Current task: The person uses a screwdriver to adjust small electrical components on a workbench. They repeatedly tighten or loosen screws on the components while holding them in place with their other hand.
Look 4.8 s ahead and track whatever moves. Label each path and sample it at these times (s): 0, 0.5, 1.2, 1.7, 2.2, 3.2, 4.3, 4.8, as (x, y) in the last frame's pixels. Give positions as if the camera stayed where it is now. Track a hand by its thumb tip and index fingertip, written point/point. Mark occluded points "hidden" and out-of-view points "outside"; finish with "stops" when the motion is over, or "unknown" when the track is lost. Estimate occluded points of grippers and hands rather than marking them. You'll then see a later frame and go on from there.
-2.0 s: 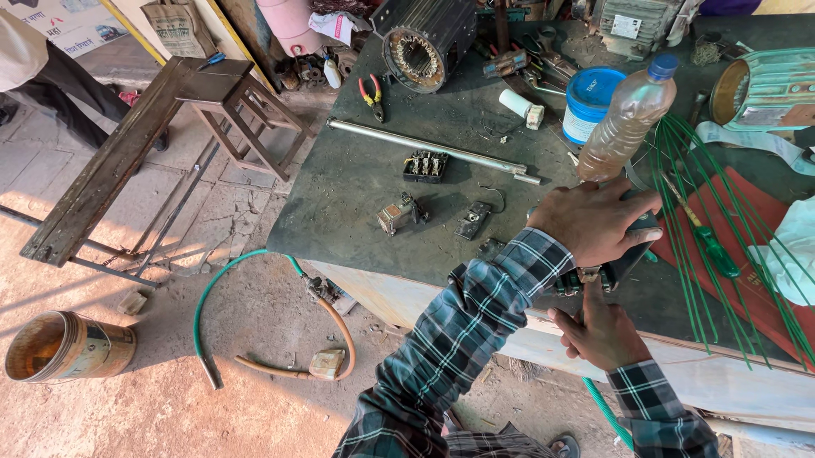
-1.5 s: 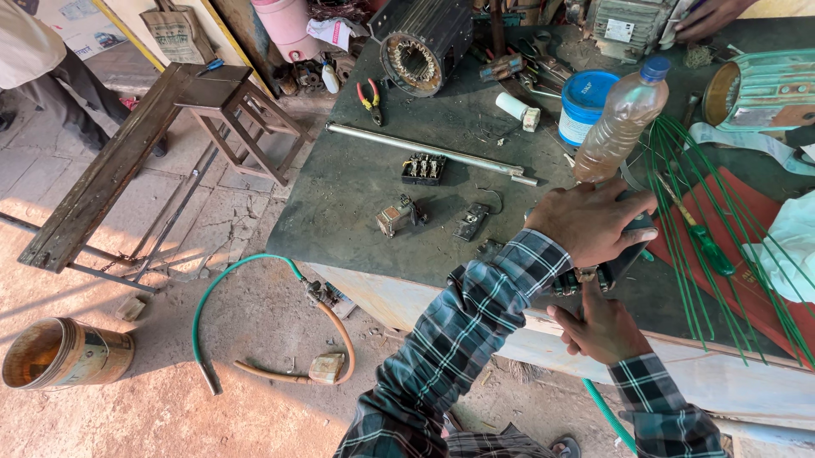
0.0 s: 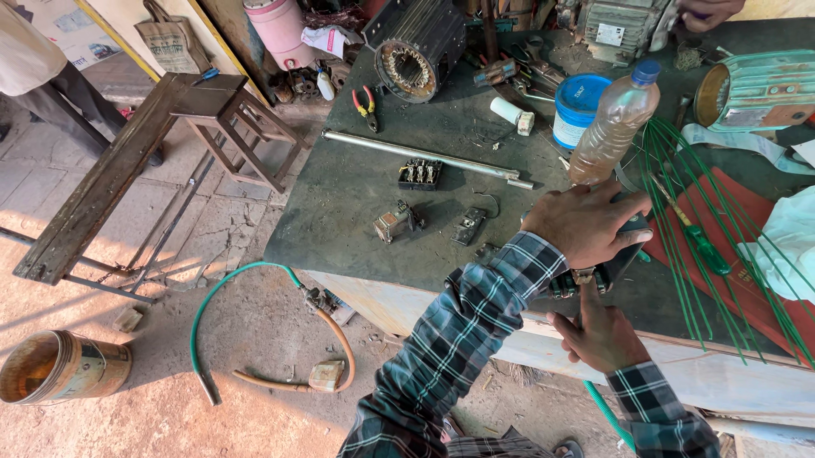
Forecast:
right hand: (545, 310)/(573, 254) (545, 309)/(577, 255) (545, 309)/(578, 254) (546, 308)/(571, 271) (546, 310)/(575, 256) (543, 307)/(565, 281) stops

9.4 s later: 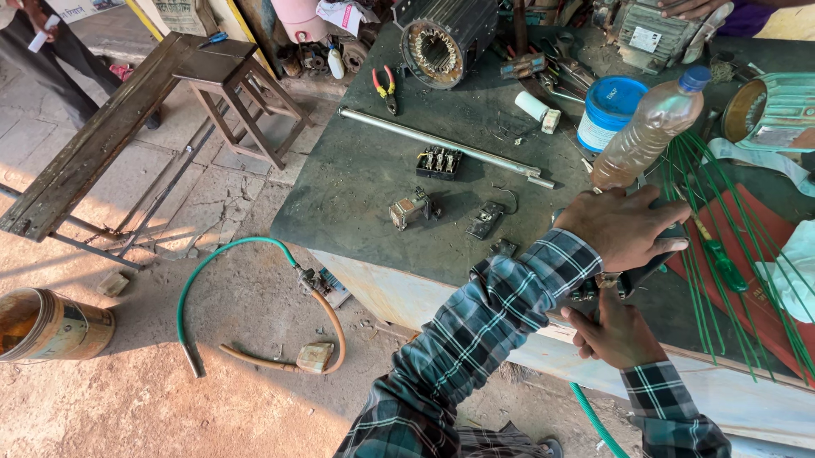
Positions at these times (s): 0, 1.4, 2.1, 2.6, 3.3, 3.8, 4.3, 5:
right hand: (564, 315)/(592, 275) (561, 311)/(589, 265) (561, 314)/(591, 256) (563, 314)/(589, 266) (561, 317)/(591, 260) (559, 315)/(591, 259) (562, 316)/(585, 287) (561, 319)/(584, 279)

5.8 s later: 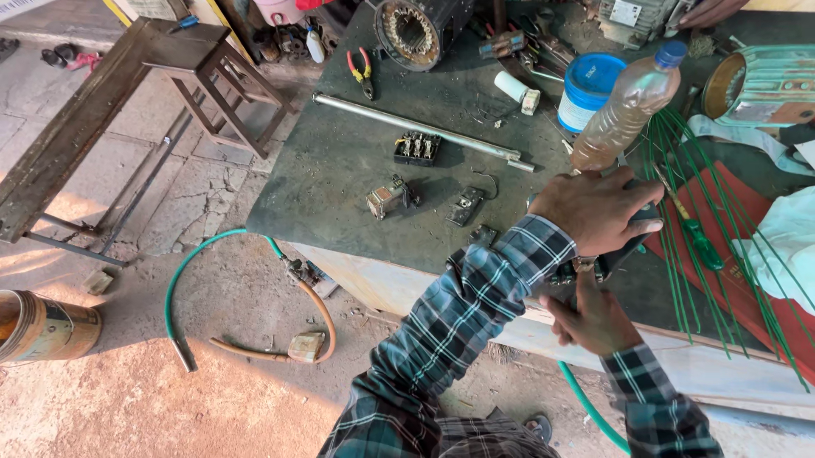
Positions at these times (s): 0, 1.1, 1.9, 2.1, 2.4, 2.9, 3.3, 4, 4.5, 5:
dark metal starter switch box: (605, 249) (556, 208) (542, 216) (586, 252) (588, 248) (589, 243) (588, 239) (580, 239) (569, 235) (578, 230)
left hand: (655, 227)/(654, 192) outside (681, 317)/(757, 248) (643, 246)/(667, 177) (654, 235)/(662, 199) (659, 228)/(658, 201) (665, 223)/(665, 184) (653, 210)/(648, 186) (647, 208)/(643, 185) (645, 211)/(641, 186)
right hand: (541, 298)/(571, 245) (528, 279)/(557, 221) (533, 298)/(564, 237) (540, 298)/(575, 241) (540, 291)/(575, 236) (538, 292)/(577, 248) (540, 294)/(576, 251) (535, 290)/(570, 238) (530, 289)/(565, 230) (531, 287)/(563, 239)

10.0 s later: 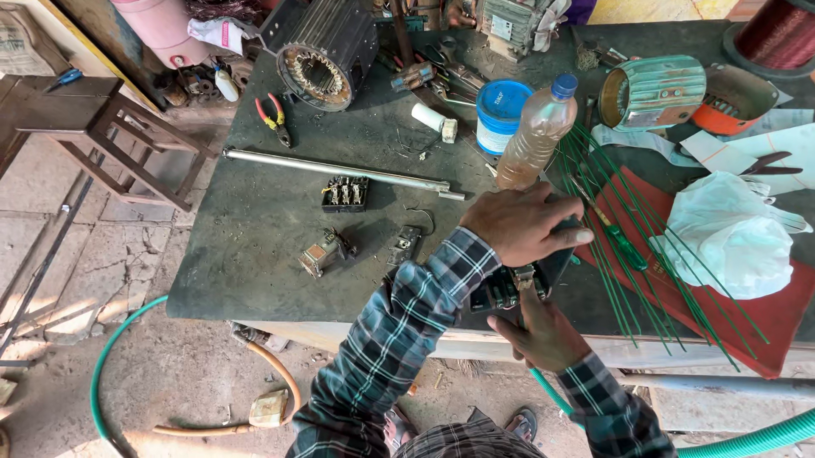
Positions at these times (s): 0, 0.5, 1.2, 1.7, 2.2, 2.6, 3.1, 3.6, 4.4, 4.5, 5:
dark-handled screwdriver: (518, 319) (516, 319) hidden hidden (522, 331) (517, 322) (521, 331) (526, 322) (525, 328) (521, 325) (523, 339)
left hand: (585, 246)/(571, 221) (585, 246)/(571, 222) (595, 253)/(584, 224) (601, 252)/(587, 225) (586, 241)/(574, 219) (586, 246)/(575, 224) (588, 243)/(576, 218) (593, 251)/(584, 220) (587, 249)/(575, 225) stops
right hand: (494, 327)/(510, 278) (492, 330)/(512, 280) (495, 327)/(516, 262) (494, 328)/(513, 267) (490, 325)/(512, 261) (493, 327)/(516, 268) (492, 328)/(517, 262) (494, 324)/(515, 275) (496, 337)/(526, 276) (492, 334)/(522, 272) (501, 347)/(526, 283)

